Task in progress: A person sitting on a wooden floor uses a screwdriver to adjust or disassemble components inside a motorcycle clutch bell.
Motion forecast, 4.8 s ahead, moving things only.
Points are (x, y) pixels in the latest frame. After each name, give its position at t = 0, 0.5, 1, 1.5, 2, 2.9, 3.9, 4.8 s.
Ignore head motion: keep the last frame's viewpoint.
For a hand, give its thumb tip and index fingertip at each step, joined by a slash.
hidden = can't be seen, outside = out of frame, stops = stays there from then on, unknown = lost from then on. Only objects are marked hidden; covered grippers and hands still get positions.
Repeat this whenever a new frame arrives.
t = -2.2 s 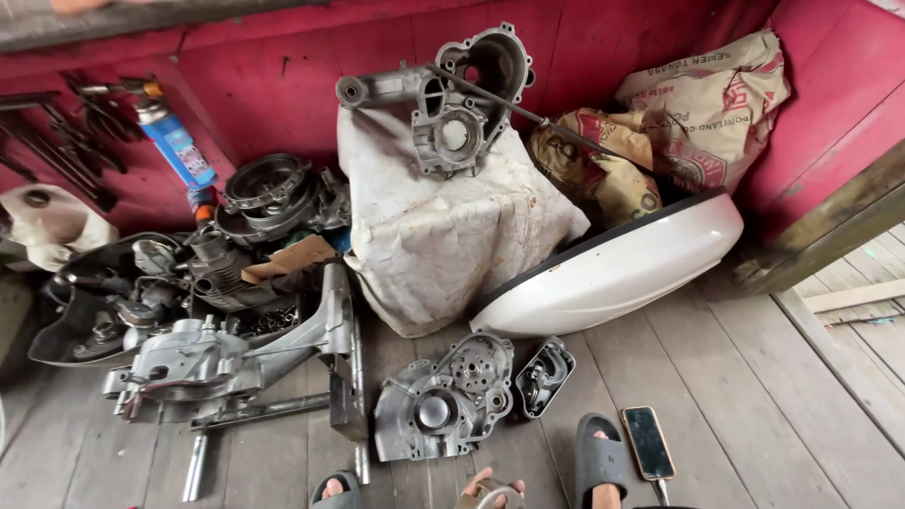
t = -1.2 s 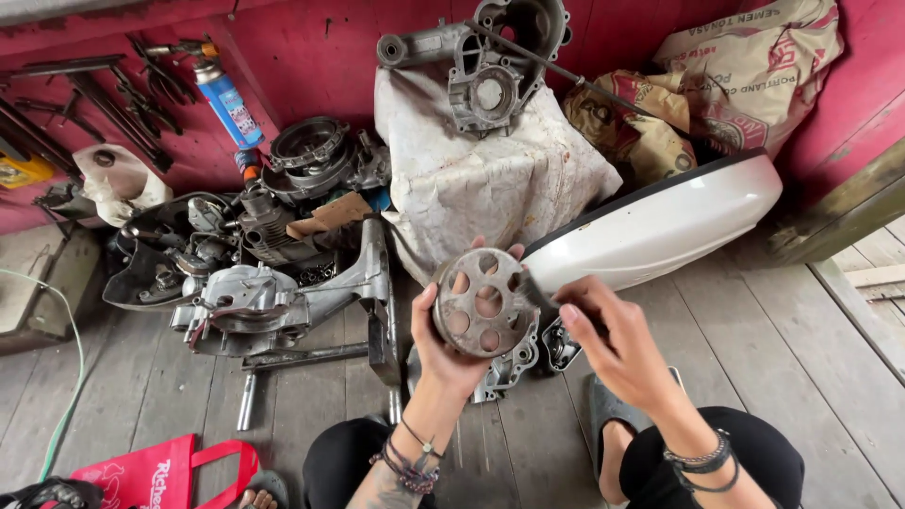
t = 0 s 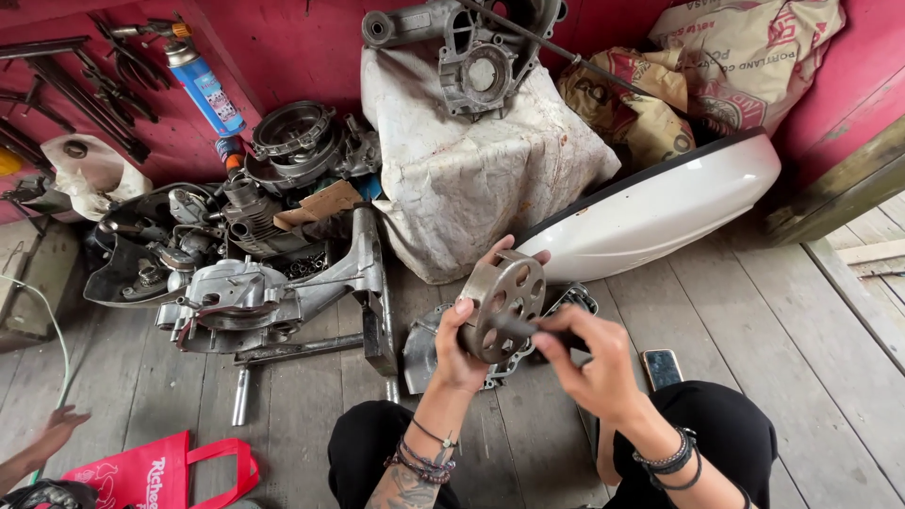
round metal clutch bell with holes: (502, 307) (503, 307) (507, 310) (515, 317) (515, 314) (505, 308) (473, 301) hidden
dark-handled wire brush: (563, 338) (555, 347) (550, 334) (559, 333) (561, 332) (555, 333) (543, 337) (513, 320)
left hand: (467, 303)/(511, 239) (465, 304)/(512, 239) (483, 310)/(520, 245) (498, 319)/(531, 250) (501, 319)/(531, 248) (479, 315)/(519, 244) (415, 290)/(470, 235) unknown
right hand: (535, 341)/(542, 336) (527, 343)/(535, 340) (533, 349)/(539, 341) (524, 352)/(531, 332) (524, 356)/(534, 334) (526, 361)/(535, 342) (515, 346)/(528, 346) (508, 325)/(512, 311)

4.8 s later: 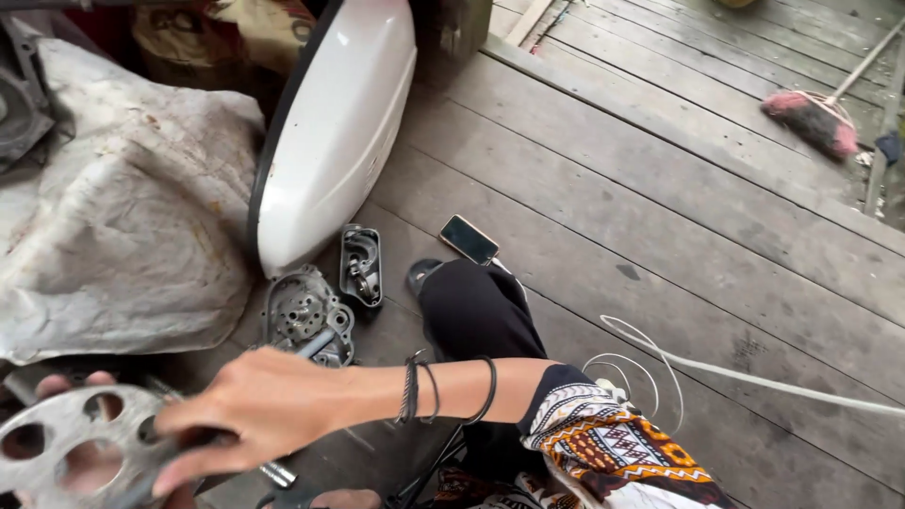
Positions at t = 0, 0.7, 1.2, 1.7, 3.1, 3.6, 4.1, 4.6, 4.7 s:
round metal clutch bell with holes: hidden (167, 459) (179, 440) (183, 434) (196, 435) (182, 441) stops
dark-handled wire brush: (191, 450) (271, 401) (300, 409) (305, 382) (315, 382) (317, 378) (320, 397) stops
right hand: (175, 477)/(191, 432) (238, 434)/(260, 408) (267, 436)/(291, 417) (271, 404)/(299, 394) (281, 399)/(282, 394) (286, 400)/(296, 395) (295, 420)/(308, 412) (305, 417)/(311, 407) (305, 419)/(309, 409)

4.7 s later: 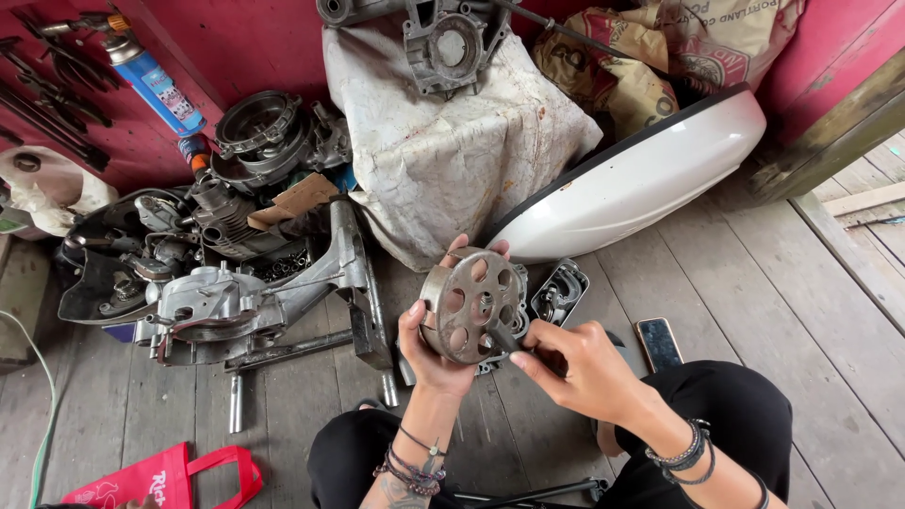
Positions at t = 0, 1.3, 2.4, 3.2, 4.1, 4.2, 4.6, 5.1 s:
round metal clutch bell with holes: (472, 305) (486, 298) (564, 282) (557, 323) (580, 332) (571, 323) (581, 274) (552, 271)
dark-handled wire brush: (549, 359) (556, 356) (624, 343) (752, 332) (746, 335) (738, 335) (736, 323) (659, 319)
left hand: (418, 304)/(463, 237) (437, 291)/(488, 235) (520, 268)/(570, 218) (513, 302)/(562, 259) (538, 304)/(593, 260) (530, 292)/(583, 252) (538, 237)/(593, 207) (502, 248)/(560, 209)
right hand: (521, 360)/(531, 357) (539, 357)/(557, 351) (600, 337)/(614, 333) (735, 314)/(741, 325) (742, 302)/(731, 316) (738, 302)/(725, 313) (737, 293)/(718, 299) (630, 314)/(643, 309)

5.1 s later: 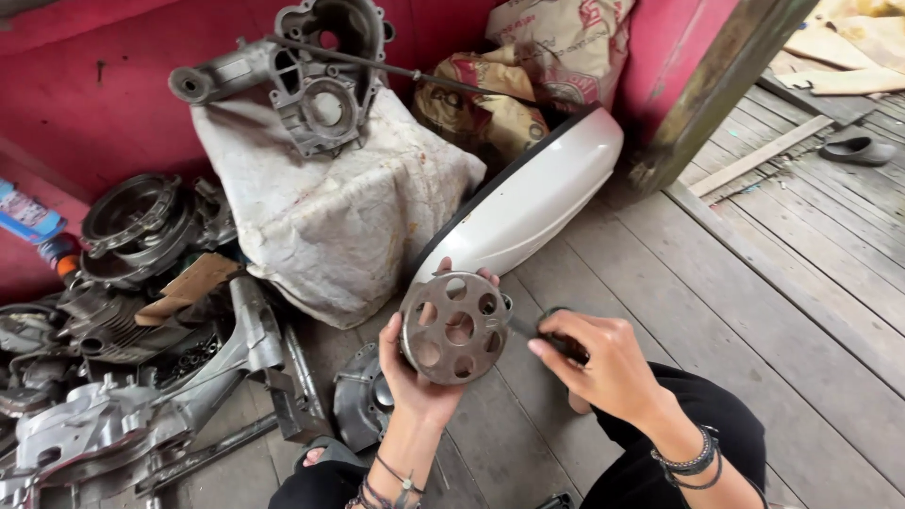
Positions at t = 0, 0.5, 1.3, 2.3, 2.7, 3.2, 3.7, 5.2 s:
round metal clutch bell with holes: (454, 327) (458, 354) (446, 336) (465, 332) (471, 330) (475, 327) (468, 326) (450, 314)
dark-handled wire brush: (563, 346) (568, 276) (539, 267) (572, 267) (567, 294) (592, 267) (558, 291) (562, 272)
left hand: (398, 317)/(449, 262) (420, 361)/(460, 300) (408, 323)/(450, 273) (445, 328)/(477, 263) (451, 322)/(487, 264) (452, 316)/(487, 262) (438, 312)/(479, 254) (441, 337)/(453, 238)
right hand: (538, 348)/(547, 340) (518, 305)/(533, 289) (501, 314)/(507, 285) (511, 315)/(529, 291) (507, 326)/(527, 306) (521, 311)/(542, 288) (499, 326)/(520, 301) (496, 312)/(521, 291)

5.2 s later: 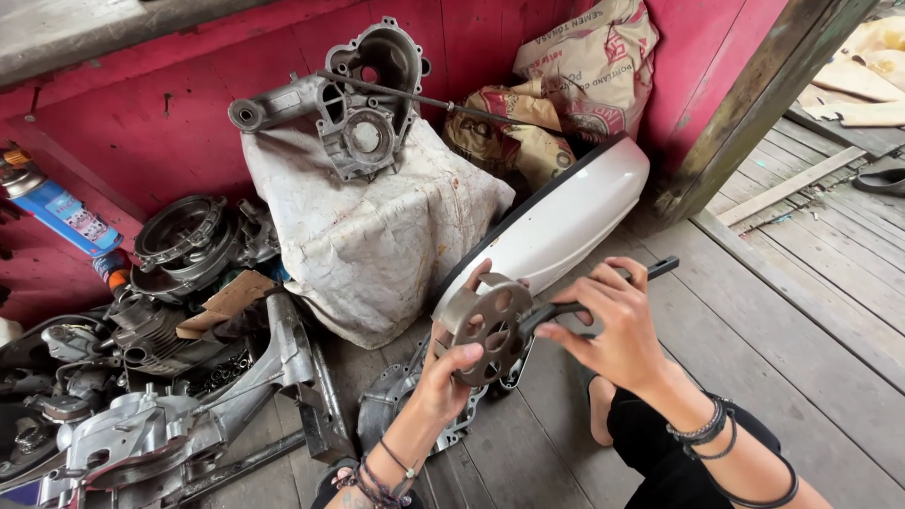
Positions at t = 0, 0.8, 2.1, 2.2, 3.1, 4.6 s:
round metal clutch bell with holes: (485, 331) (483, 328) (461, 320) (460, 320) (457, 323) (470, 328)
dark-handled wire brush: (594, 296) (573, 314) (534, 341) (533, 341) (522, 368) (533, 357)
left hand: (477, 352)/(488, 259) (477, 355)/(484, 260) (465, 355)/(446, 255) (463, 358)/(445, 254) (457, 360)/(440, 256) (461, 363)/(462, 262)
right hand: (528, 332)/(552, 313) (512, 357)/(531, 331) (508, 350)/(518, 350) (512, 338)/(515, 347) (502, 355)/(515, 366) (510, 349)/(521, 341)

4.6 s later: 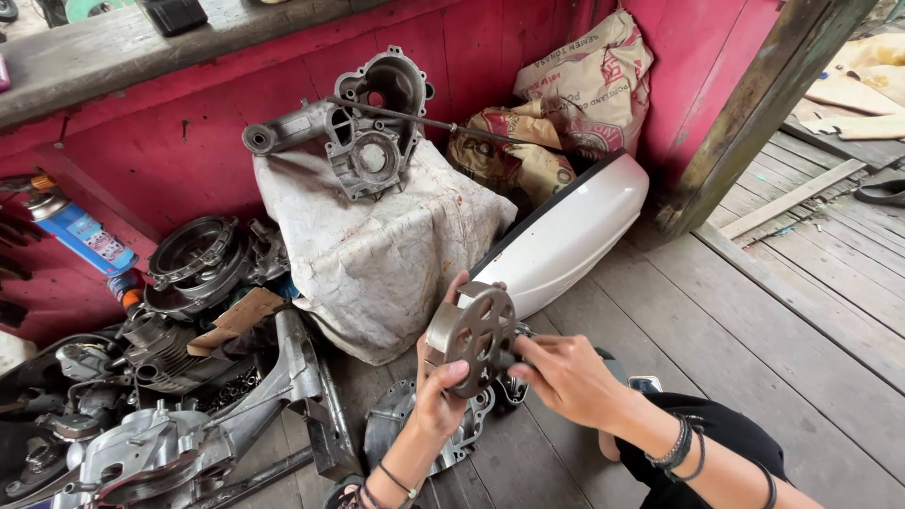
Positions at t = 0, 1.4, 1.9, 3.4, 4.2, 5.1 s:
round metal clutch bell with holes: (472, 339) (472, 344) (477, 343) (472, 354) (412, 393) (421, 401)
dark-handled wire brush: (534, 369) (545, 347) (543, 358) (552, 382) (516, 354) (510, 371)
left hand: (463, 373)/(465, 275) (470, 379)/(472, 281) (465, 372)/(468, 279) (465, 378)/(467, 284) (352, 388)/(395, 319) (375, 395)/(410, 323)
right hand: (511, 361)/(522, 354) (521, 338)/(530, 343) (517, 343)/(525, 347) (524, 356)/(533, 350) (472, 358)/(489, 356) (465, 377)/(475, 374)

